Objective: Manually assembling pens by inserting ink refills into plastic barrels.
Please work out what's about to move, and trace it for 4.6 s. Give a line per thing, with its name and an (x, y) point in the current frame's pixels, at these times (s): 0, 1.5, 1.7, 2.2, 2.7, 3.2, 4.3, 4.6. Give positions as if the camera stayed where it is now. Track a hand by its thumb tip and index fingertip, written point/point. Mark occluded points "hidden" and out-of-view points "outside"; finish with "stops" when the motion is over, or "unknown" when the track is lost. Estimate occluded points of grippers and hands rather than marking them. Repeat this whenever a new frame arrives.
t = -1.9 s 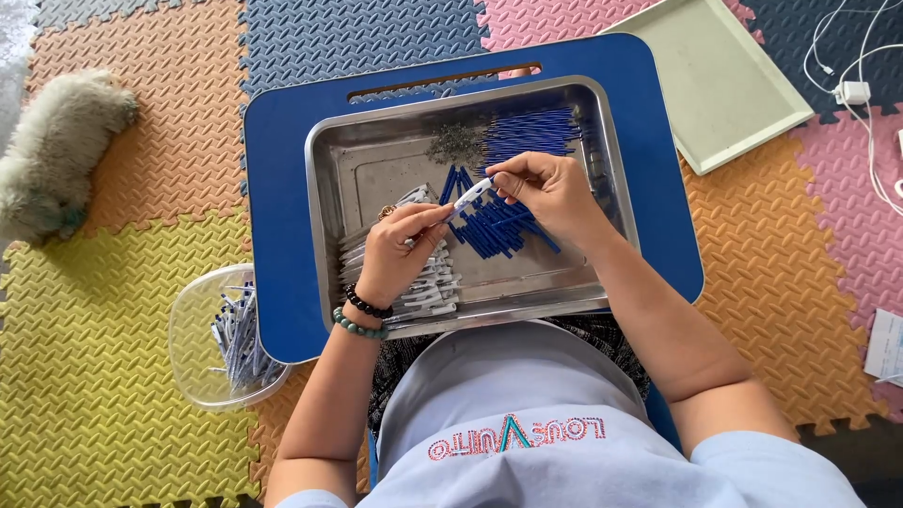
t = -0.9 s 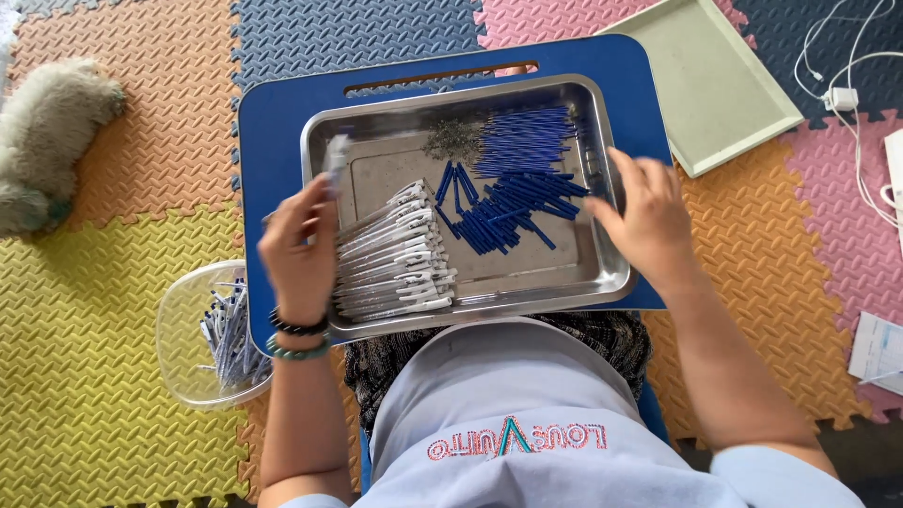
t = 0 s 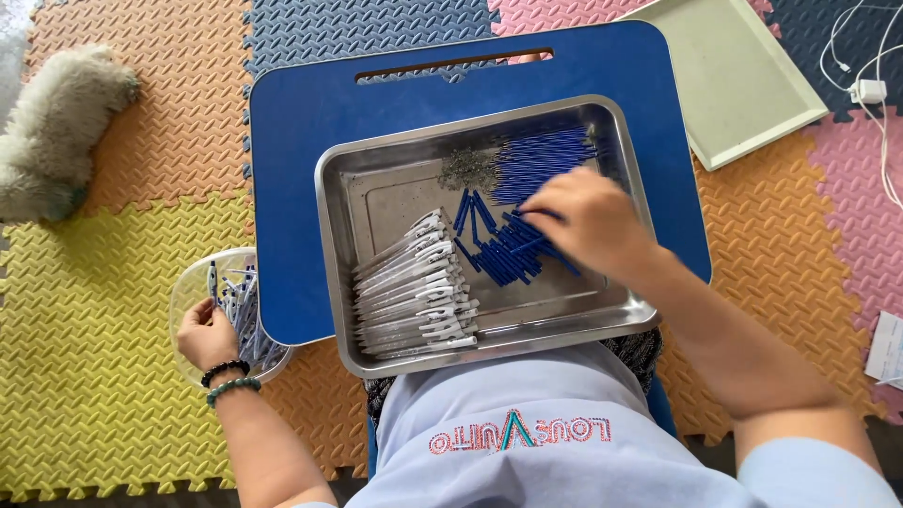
white pen barrel: hidden (490, 197) (483, 202) (484, 209) (477, 206) (467, 201) (461, 194) (473, 204)
thin blue ink refill: hidden hidden hidden hidden hidden hidden (511, 160) (531, 158)
small metal spring: hidden (510, 168) (502, 176) (498, 184) hidden hidden hidden hidden
left hand: (217, 301)/(209, 293) (482, 217)/(490, 190) (478, 223)/(483, 196) (477, 228)/(482, 200) (475, 226)/(478, 199) (465, 221)/(465, 194) (460, 216)/(461, 190) (465, 220)/(472, 197)
right hand: (521, 217)/(525, 212) (514, 175)/(522, 160) (507, 178)/(515, 164) (502, 185)/(506, 174) (553, 180)/(554, 169) (554, 189)/(563, 181) (551, 146)/(544, 153) (559, 140)/(567, 125)

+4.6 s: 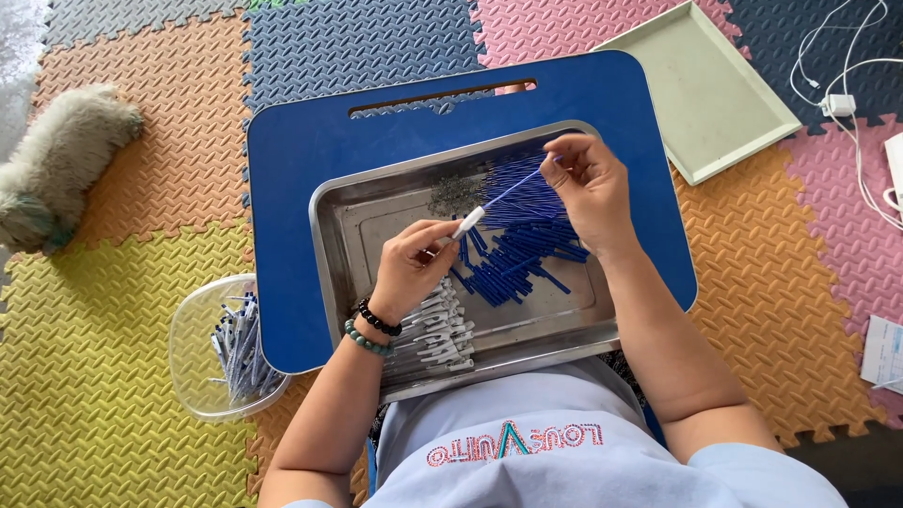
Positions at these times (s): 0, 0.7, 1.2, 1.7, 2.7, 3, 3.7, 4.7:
white pen barrel: (464, 227) (451, 209) (465, 225) (468, 231) (469, 228) (473, 230) (477, 232) (480, 235)
left hand: (457, 243)/(462, 221) (445, 225)/(450, 206) (455, 243)/(460, 221) (458, 247)/(465, 225) (461, 247)/(466, 223) (463, 250)/(469, 226) (465, 254)/(468, 232) (465, 255)/(472, 236)
right hand: (544, 164)/(550, 151) (520, 278)/(526, 269) (518, 204)/(525, 196) (520, 201)/(525, 199) (516, 189)/(518, 188) (509, 202)/(509, 201) (524, 192)/(524, 187) (504, 214)/(502, 215)

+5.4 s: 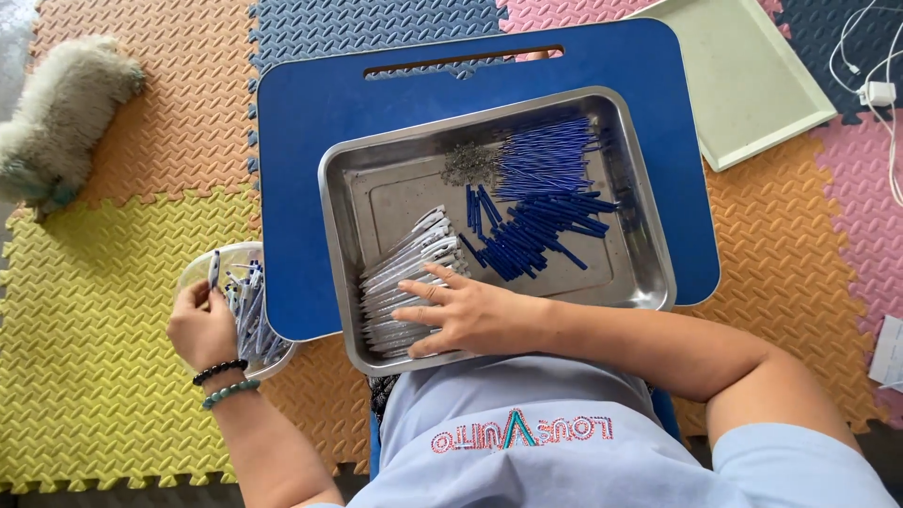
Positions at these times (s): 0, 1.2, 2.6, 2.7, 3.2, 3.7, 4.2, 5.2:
white pen barrel: (213, 274) (225, 306) hidden hidden hidden hidden hidden hidden
white pen barrel: hidden hidden (413, 251) (432, 238) (461, 196) (441, 200) (445, 198) (451, 199)
pile of white pen barrels: (412, 285) (407, 227) stops
small metal spring: hidden hidden hidden hidden (466, 171) (461, 184) (461, 194) (465, 197)
left hand: (214, 290)/(207, 281) (231, 311)/(225, 304) (409, 262)/(419, 248) (421, 247)/(431, 230) (463, 222)/(456, 161) (451, 205)/(427, 162) (461, 206)/(432, 165) (463, 206)/(440, 166)
right hand: (444, 342)/(417, 348) (449, 217)/(449, 214) (471, 166)/(467, 160) (470, 175)/(470, 168) (468, 180)/(473, 172) (468, 180)/(469, 175) (469, 200)/(471, 193) (473, 194)/(476, 192)

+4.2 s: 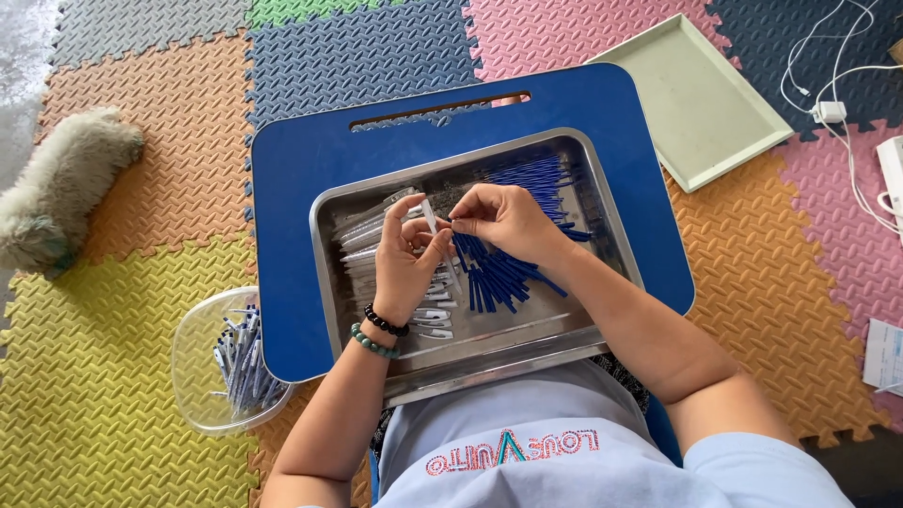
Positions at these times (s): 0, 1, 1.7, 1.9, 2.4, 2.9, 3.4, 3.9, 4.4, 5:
white pen barrel: (432, 226) (437, 226) (445, 225) (456, 229) (469, 245) (466, 249) (465, 252) (467, 256) (481, 269) (468, 255)
small metal spring: (446, 222) (451, 223) (465, 181) (459, 198) (476, 218) hidden hidden hidden hidden hidden
left hand: (447, 232)/(418, 195) (449, 232)/(425, 195) (452, 233)/(428, 186) (464, 240)/(453, 200) (472, 258)/(470, 219) (470, 262)/(467, 214) (468, 265)/(467, 219) (471, 265)/(467, 218) (482, 277)/(488, 230) (470, 263)/(469, 214)
right hand: (454, 226)/(455, 220) (457, 221)/(461, 218) (469, 180)/(471, 173) (466, 193)/(468, 186) (483, 220)/(484, 210) (531, 220)/(534, 213) (534, 211)/(540, 209) (552, 170)/(554, 168) (539, 173)/(544, 162) (513, 242)/(514, 233)

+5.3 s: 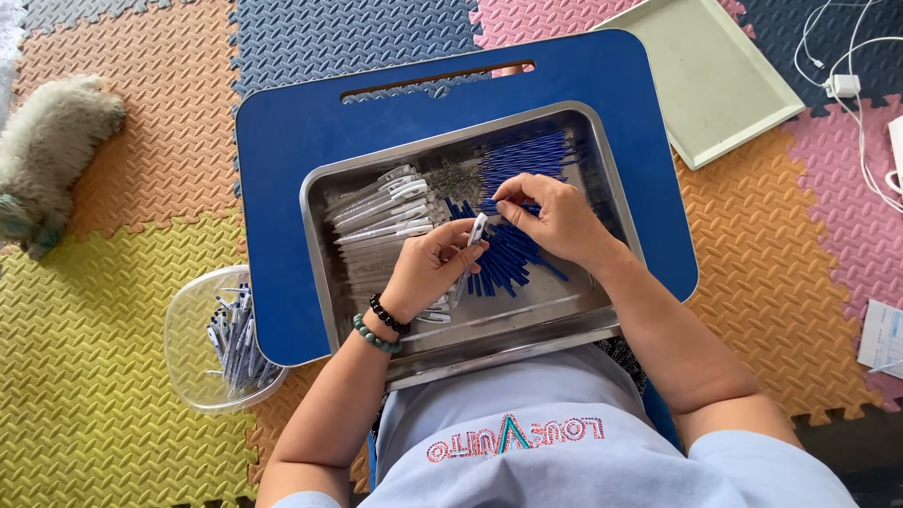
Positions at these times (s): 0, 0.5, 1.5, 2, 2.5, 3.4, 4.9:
white pen barrel: (474, 238) (478, 240) (480, 234) (482, 237) (487, 226) (488, 219) (208, 252)
left hand: (476, 252)/(479, 221) (478, 253)/(484, 222) (474, 248)/(482, 220) (475, 251)/(482, 223) (477, 246)/(483, 216) (463, 240)/(475, 223) (211, 278)/(206, 265)
right hand: (502, 207)/(497, 203) (500, 209)/(500, 193) (513, 191)/(509, 193) (514, 197)/(508, 197) (512, 193)/(508, 193) (513, 183)/(516, 212) (481, 221)/(482, 211)

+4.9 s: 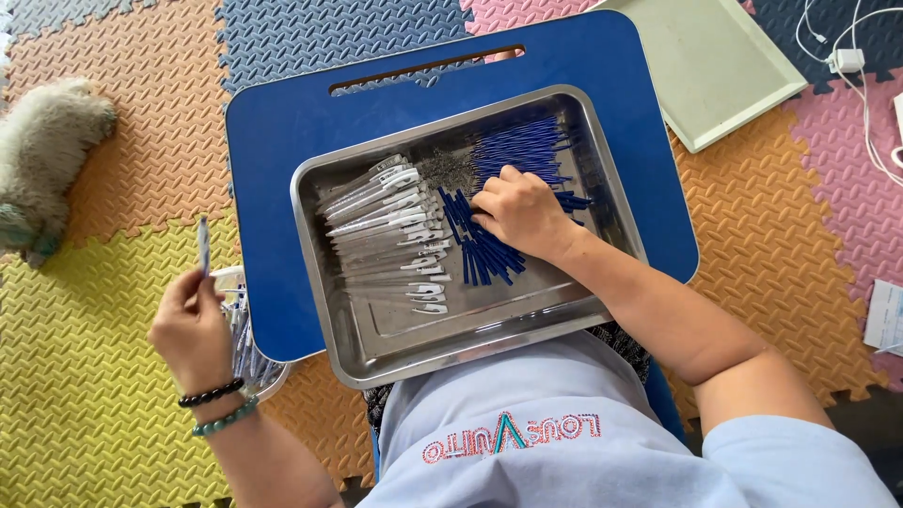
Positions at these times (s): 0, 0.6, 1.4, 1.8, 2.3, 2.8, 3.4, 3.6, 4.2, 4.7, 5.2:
white pen barrel: hidden hidden (414, 293) (440, 239) (474, 230) (471, 238) (460, 240) (458, 241) (457, 237) (480, 260) (470, 252)
thin blue ink refill: hidden hidden hidden hidden hidden hidden hidden hidden (497, 188) (506, 206) hidden
small metal spring: hidden hidden (472, 207) (477, 180) (482, 198) (480, 212) hidden hidden hidden hidden hidden
left hand: (209, 283)/(204, 270) (231, 276)/(223, 263) (408, 300)/(408, 291) (441, 247)/(447, 212) (470, 240)/(478, 197) (468, 249)/(472, 207) (458, 248)/(462, 201) (453, 250)/(459, 205) (452, 246)/(452, 200) (474, 272)/(487, 225) (470, 263)/(476, 212)
right hand: (478, 214)/(478, 204) (458, 232)/(465, 224) (473, 206)/(474, 200) (483, 185)/(488, 178) (489, 195)/(492, 189) (483, 213)/(482, 214) (539, 171)/(549, 169) (531, 163)/(537, 164) (527, 171)/(520, 175) (517, 183)/(523, 163) (539, 255)/(543, 243)

